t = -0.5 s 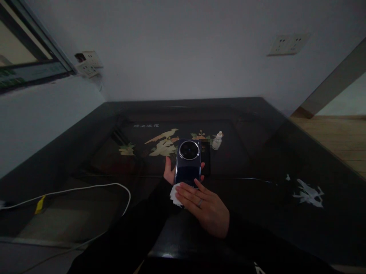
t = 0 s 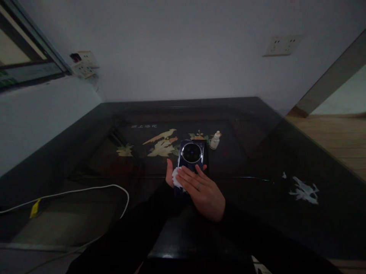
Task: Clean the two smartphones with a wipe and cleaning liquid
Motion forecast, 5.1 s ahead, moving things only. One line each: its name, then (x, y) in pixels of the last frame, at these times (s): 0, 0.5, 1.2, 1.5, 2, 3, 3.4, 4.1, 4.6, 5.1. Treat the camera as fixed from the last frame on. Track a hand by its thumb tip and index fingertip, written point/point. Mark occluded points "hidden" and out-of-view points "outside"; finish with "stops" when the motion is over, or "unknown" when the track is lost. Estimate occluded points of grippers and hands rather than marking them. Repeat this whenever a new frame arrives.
blue smartphone with round camera: (190, 166) (190, 167) (191, 170) (193, 173) (193, 175) (197, 182) (197, 180) (197, 178) (196, 177) (190, 172)
white wipe: (178, 177) (171, 195) (178, 199) (200, 177) (210, 162) (187, 174) (206, 152) (200, 157) (221, 163) (194, 196)
right hand: (191, 186)/(177, 177) (183, 201)/(170, 193) (189, 206)/(177, 199) (208, 191)/(200, 178) (224, 173)/(211, 159) (197, 182)/(185, 173) (220, 160)/(205, 150) (213, 168)/(199, 159) (237, 174)/(223, 160) (208, 204)/(194, 197)

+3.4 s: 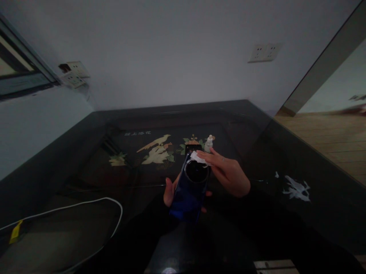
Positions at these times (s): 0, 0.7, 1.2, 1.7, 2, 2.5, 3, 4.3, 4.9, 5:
blue smartphone with round camera: (191, 186) (190, 185) (190, 184) (184, 179) (184, 181) (184, 178) (186, 178) (185, 182) (177, 173) (174, 170)
white wipe: (198, 158) (193, 163) (213, 168) (188, 205) (195, 173) (187, 203) (184, 200) (198, 157) (186, 215) (204, 203)
right hand: (212, 165)/(197, 156) (206, 174)/(191, 165) (229, 179)/(214, 166) (203, 211)/(188, 205) (209, 187)/(194, 180) (197, 219)/(183, 212) (195, 210)/(181, 203) (211, 169)/(198, 156) (204, 224)/(186, 217) (220, 203)/(209, 197)

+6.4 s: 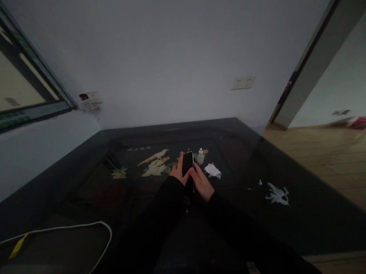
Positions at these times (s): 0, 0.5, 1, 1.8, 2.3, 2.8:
left hand: (190, 169)/(179, 153) (181, 178)/(178, 165) (180, 174)/(178, 165) (185, 174)/(178, 166) (181, 171)/(180, 165) (181, 172)/(179, 163)
right hand: (193, 168)/(190, 161) (193, 168)/(193, 159) (190, 172)/(194, 158) (187, 174)/(193, 156) (189, 179)/(186, 174) (190, 179)/(189, 179)

